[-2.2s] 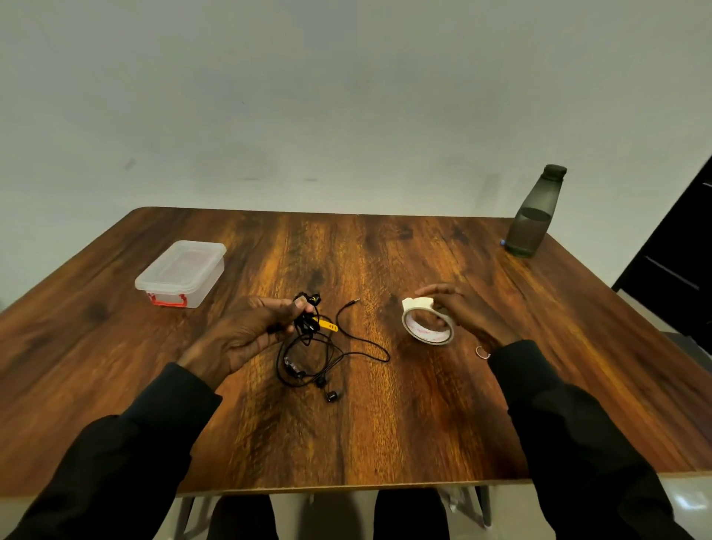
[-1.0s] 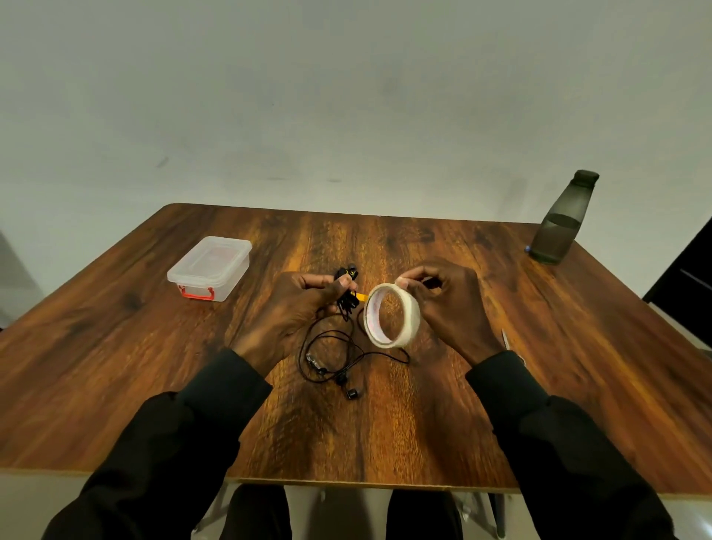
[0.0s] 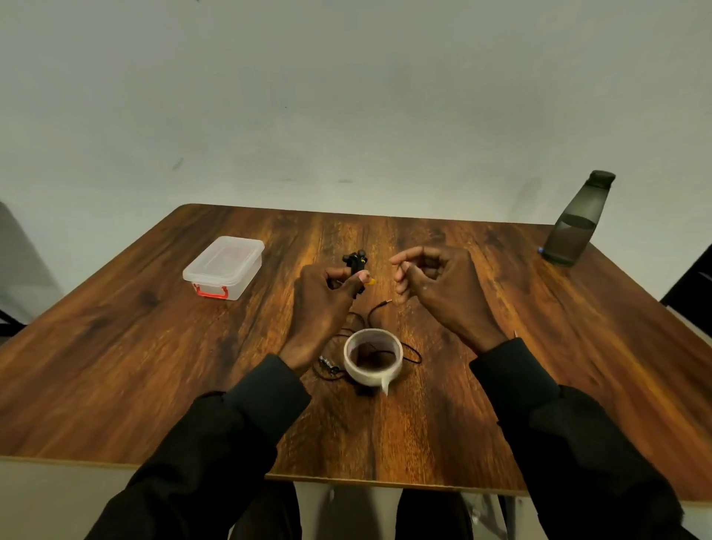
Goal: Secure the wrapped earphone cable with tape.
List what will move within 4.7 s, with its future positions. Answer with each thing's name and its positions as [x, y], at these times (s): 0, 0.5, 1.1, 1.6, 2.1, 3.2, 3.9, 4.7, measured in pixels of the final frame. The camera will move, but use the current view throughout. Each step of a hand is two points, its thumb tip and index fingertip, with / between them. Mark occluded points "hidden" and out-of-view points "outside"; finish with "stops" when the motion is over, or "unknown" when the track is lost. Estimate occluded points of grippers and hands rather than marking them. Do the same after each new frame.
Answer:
coiled black earphones with yellow strap: [357, 269] [341, 298] [339, 310] [348, 350] [351, 352] [348, 342] [346, 346] [339, 313]
roll of white tape: [373, 357] [373, 357] [362, 359] [374, 361] [367, 362] [354, 352] stops
left hand: [365, 270]/[366, 286] [348, 298]/[348, 304] [347, 305]/[355, 320] [363, 328]/[364, 340] [360, 339]/[362, 350] [359, 339]/[359, 352] [350, 327]/[352, 340] [336, 304]/[346, 313]
right hand: [409, 263]/[397, 264] [390, 355]/[408, 369] [379, 331]/[380, 322] [398, 334]/[392, 326] [390, 341]/[385, 329] [366, 312]/[368, 310] [372, 284]/[376, 283] [373, 302]/[369, 293]

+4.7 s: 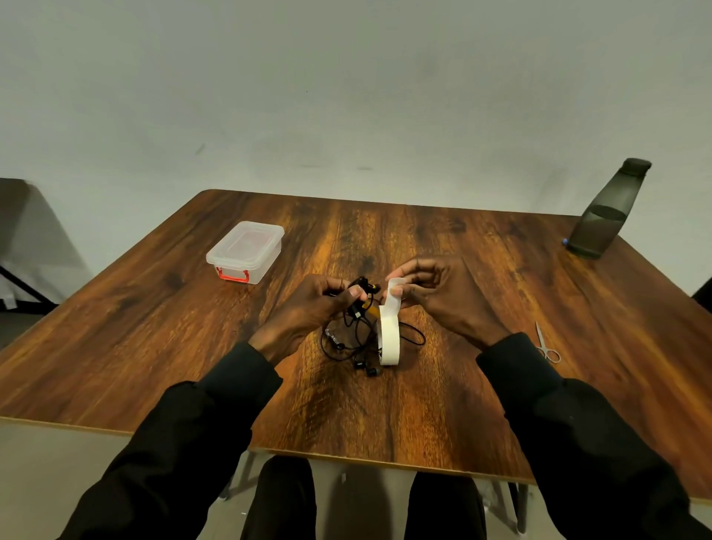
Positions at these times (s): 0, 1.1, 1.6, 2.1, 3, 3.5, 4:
coiled black earphones with yellow strap: [360, 298] [365, 289] [369, 288] [388, 272] [397, 276] [385, 273] [368, 269]
roll of white tape: [388, 335] [382, 330] [393, 326] [386, 314] [400, 316] [384, 315] [369, 311]
small metal scissors: [544, 346] [544, 346] [544, 346] [541, 343] [536, 338] [453, 302] [412, 285]
left hand: [357, 289]/[368, 299] [368, 270]/[374, 283] [382, 268]/[379, 292] [389, 265]/[394, 268] [401, 263]/[404, 274] [388, 260]/[386, 273] [372, 254]/[368, 265]
right hand: [395, 288]/[391, 280] [389, 272]/[388, 271] [392, 261]/[391, 260] [394, 248]/[392, 236] [526, 350]/[547, 341] [441, 311]/[439, 309] [430, 282]/[397, 285]

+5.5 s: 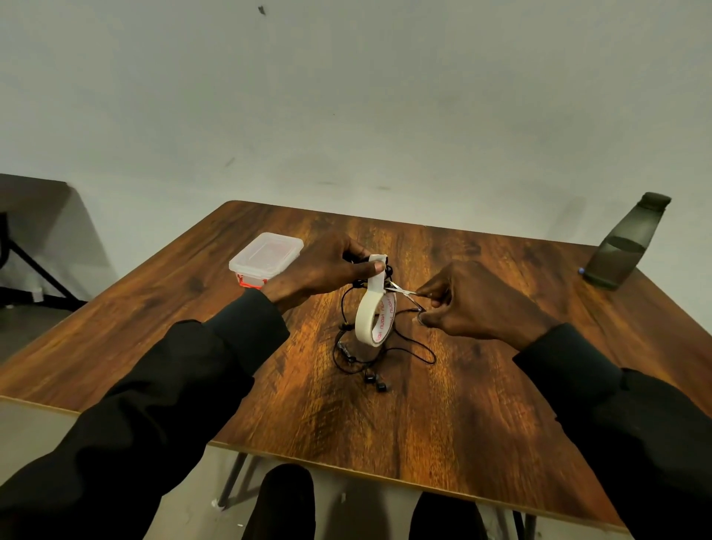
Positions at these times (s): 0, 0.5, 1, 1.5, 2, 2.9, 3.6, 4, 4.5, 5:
coiled black earphones with yellow strap: [375, 277] [376, 278] [376, 278] [374, 279] [377, 281] [380, 283] [379, 279] [367, 282] [379, 295] [375, 300]
roll of white tape: [375, 317] [376, 321] [375, 323] [374, 324] [379, 325] [375, 328] [379, 333] [434, 356] [479, 368] [499, 370]
small metal scissors: [405, 294] [401, 293] [401, 294] [402, 294] [404, 294] [402, 296] [411, 310] [479, 312] [482, 350] [493, 362]
left hand: [378, 263]/[377, 269] [383, 266]/[380, 274] [384, 264]/[378, 276] [386, 265]/[379, 279] [391, 264]/[380, 281] [396, 266]/[388, 281] [392, 261]/[382, 282] [375, 261]/[374, 277] [392, 275]/[383, 294] [382, 280]/[379, 295]
right hand: [414, 315]/[410, 296] [410, 309]/[401, 294] [411, 309]/[402, 293] [418, 304]/[405, 299] [414, 305]/[404, 300] [411, 301]/[399, 299] [420, 315]/[407, 313] [491, 321]/[481, 315] [485, 369]/[483, 345] [515, 367]/[512, 357]

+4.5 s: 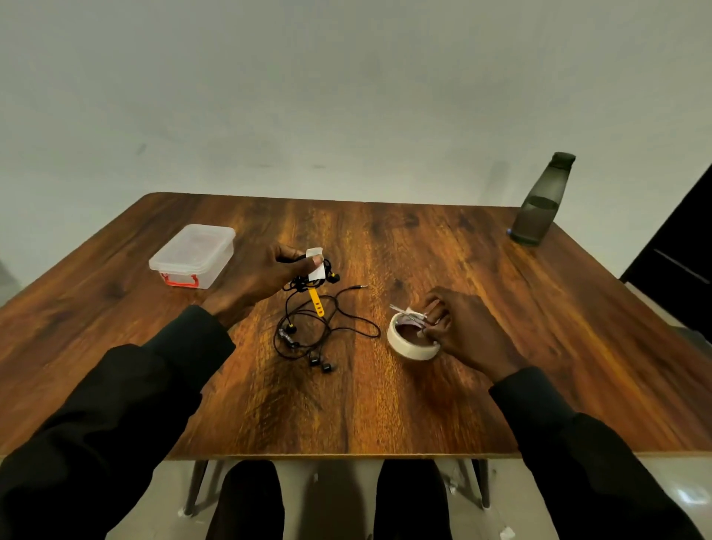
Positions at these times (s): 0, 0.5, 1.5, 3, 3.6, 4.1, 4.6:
coiled black earphones with yellow strap: [311, 276] [309, 282] [336, 301] [344, 296] [343, 301] [343, 310] [335, 306]
roll of white tape: [414, 335] [433, 333] [406, 328] stops
small metal scissors: [413, 317] [430, 328] hidden hidden hidden hidden hidden
left hand: [322, 254]/[316, 275] [312, 261]/[313, 276] [326, 289]/[327, 297] [343, 290]/[338, 267] [337, 296]/[338, 282] [337, 298]/[336, 290] [325, 286]/[320, 281]
right hand: [423, 334]/[419, 312] [451, 328]/[449, 319] [332, 290]/[336, 282] [344, 290]/[350, 275] [336, 296]/[337, 269] [345, 286]/[340, 277] [344, 279]/[340, 268]

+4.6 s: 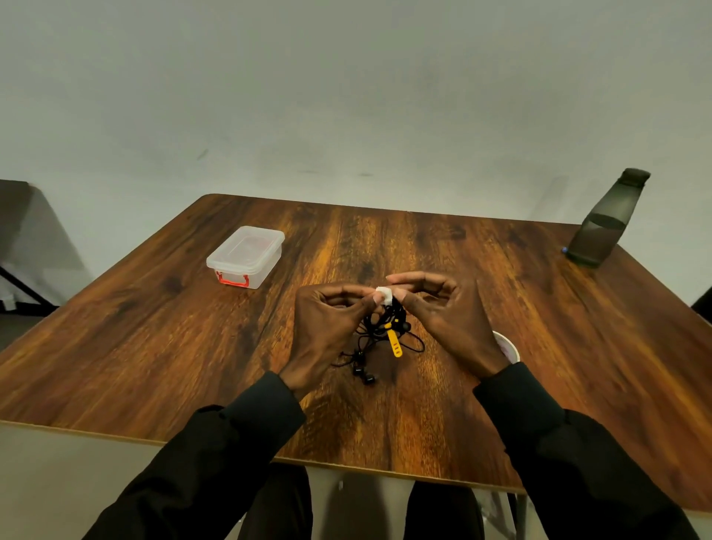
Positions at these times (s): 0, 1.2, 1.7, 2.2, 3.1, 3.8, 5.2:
coiled black earphones with yellow strap: [386, 317] [382, 317] [386, 312] [384, 273] [375, 246] [365, 237] [369, 287]
left hand: [378, 297]/[372, 291] [377, 288]/[372, 290] [382, 293]/[381, 285] [368, 259]/[372, 270] [356, 249]/[360, 245] [360, 261]/[359, 256] [355, 291]/[355, 276]
right hand: [398, 291]/[394, 280] [387, 301]/[380, 286] [384, 296]/[382, 289] [422, 280]/[397, 276] [396, 318]/[387, 310] [403, 298]/[399, 294] [423, 295]/[418, 292]

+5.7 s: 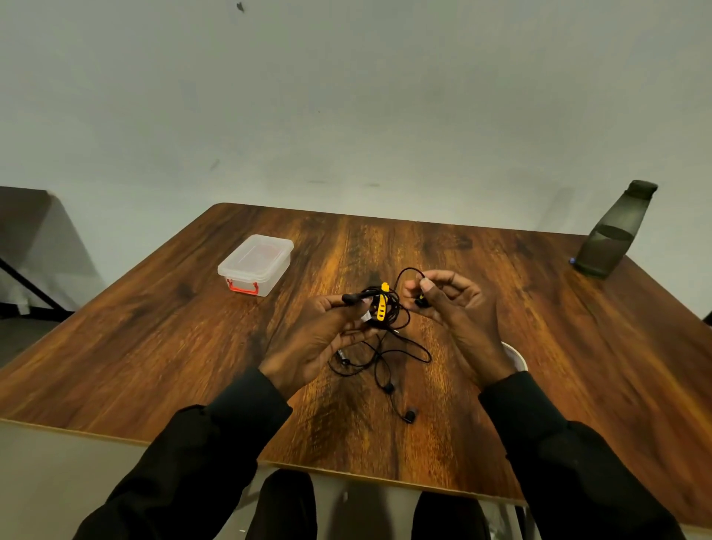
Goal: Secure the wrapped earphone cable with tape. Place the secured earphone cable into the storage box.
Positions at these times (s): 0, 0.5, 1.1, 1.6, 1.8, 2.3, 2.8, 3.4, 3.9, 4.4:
coiled black earphones with yellow strap: [380, 307] [374, 320] [370, 330] [375, 354] [377, 348] [391, 335] [438, 305] [412, 318] [394, 319] [408, 331]
loose black earphones: [374, 356] [374, 356] [374, 356] [374, 356] [374, 356] [374, 356] [390, 350] [390, 393] stops
clear plastic box with red latches: [257, 273] [257, 273] [257, 273] [257, 273] [257, 273] [257, 273] [257, 273] [257, 273] [264, 268] [327, 308]
clear plastic box lid: [256, 257] [256, 257] [256, 257] [256, 257] [256, 257] [256, 257] [256, 257] [256, 257] [263, 254] [327, 293]
left hand: [369, 309]/[374, 307] [364, 316]/[361, 319] [368, 330]/[366, 329] [378, 350]/[382, 353] [374, 342]/[378, 343] [374, 322]/[375, 320] [399, 339]/[394, 313] [349, 329]/[352, 315] [279, 279]/[254, 253] [349, 323]/[312, 290]
right hand: [427, 285]/[420, 279] [412, 315]/[399, 315] [379, 334]/[382, 317] [390, 348]/[381, 326] [393, 343]/[386, 312] [403, 336]/[401, 319] [450, 306]/[449, 292] [427, 313]/[421, 306] [409, 312]/[403, 308] [421, 325]/[417, 321]

